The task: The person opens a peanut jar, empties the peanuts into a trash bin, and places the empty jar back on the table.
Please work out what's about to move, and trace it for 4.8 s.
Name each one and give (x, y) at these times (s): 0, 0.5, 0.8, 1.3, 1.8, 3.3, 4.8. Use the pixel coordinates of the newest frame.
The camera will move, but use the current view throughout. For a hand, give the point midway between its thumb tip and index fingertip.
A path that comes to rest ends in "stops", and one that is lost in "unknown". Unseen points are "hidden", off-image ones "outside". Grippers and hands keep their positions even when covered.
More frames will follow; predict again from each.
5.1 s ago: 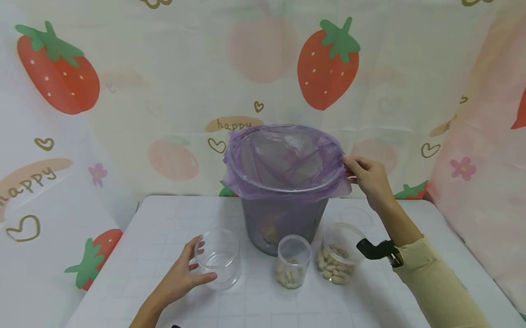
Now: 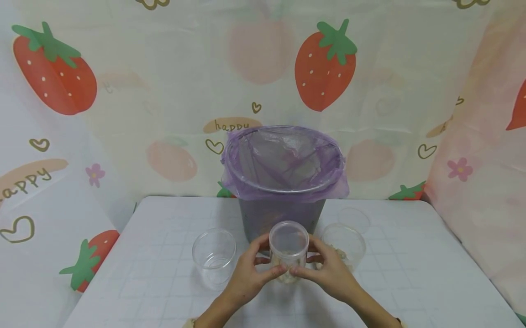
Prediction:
right hand: (288, 245) (288, 244) (288, 244) (287, 245) (286, 245) (279, 239) (276, 240)

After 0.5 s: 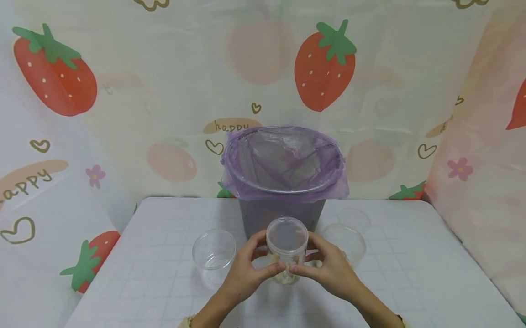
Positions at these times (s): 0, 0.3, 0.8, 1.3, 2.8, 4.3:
narrow clear plastic jar: (286, 253) (286, 254) (286, 255) (285, 256) (289, 265) (287, 265)
small clear jar lid: (287, 234) (286, 235) (286, 236) (285, 237) (291, 243) (287, 245)
left hand: (277, 241) (277, 241) (278, 242) (276, 242) (284, 248) (283, 252)
right hand: (288, 244) (288, 244) (287, 246) (287, 246) (279, 239) (276, 240)

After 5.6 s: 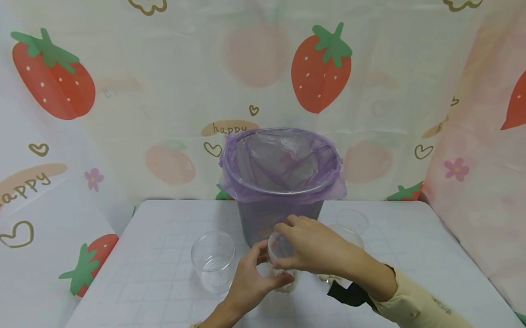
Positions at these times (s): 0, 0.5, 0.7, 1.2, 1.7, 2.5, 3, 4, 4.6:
narrow clear plastic jar: (284, 266) (287, 277) (287, 277) (285, 269) (287, 278) (284, 270) stops
small clear jar lid: (285, 246) (289, 257) (289, 257) (286, 248) (288, 258) (292, 237) (298, 228) (311, 219) (330, 205)
right hand: (272, 242) (278, 257) (279, 257) (271, 245) (278, 258) (278, 237) (284, 229) (293, 218) (311, 204)

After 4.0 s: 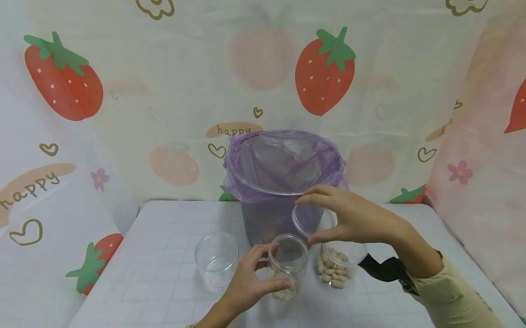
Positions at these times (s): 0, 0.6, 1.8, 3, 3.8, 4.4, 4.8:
small clear jar lid: (314, 220) (333, 206) (375, 191) (385, 198) (387, 215) (387, 228) (386, 233)
right hand: (296, 218) (315, 205) (347, 190) (362, 193) (367, 210) (370, 222) (369, 227)

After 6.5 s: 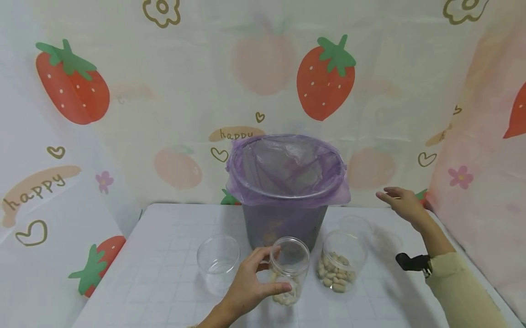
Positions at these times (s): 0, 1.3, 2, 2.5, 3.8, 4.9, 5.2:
narrow clear plastic jar: (288, 272) (288, 271) (288, 272) (283, 268) (217, 202) (213, 146) (218, 144)
left hand: (283, 259) (282, 259) (282, 260) (277, 256) (216, 197) (213, 148) (223, 147)
right hand: (368, 189) (330, 165) stops

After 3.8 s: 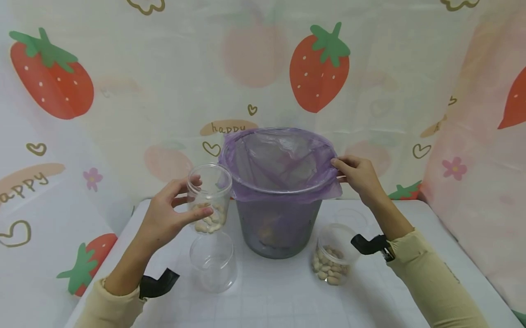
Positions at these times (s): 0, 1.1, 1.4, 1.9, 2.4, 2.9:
narrow clear plastic jar: (209, 199) (203, 141) (208, 139) (214, 138) (217, 138) hidden
left hand: (207, 194) (203, 143) (214, 142) (221, 143) (224, 144) unknown

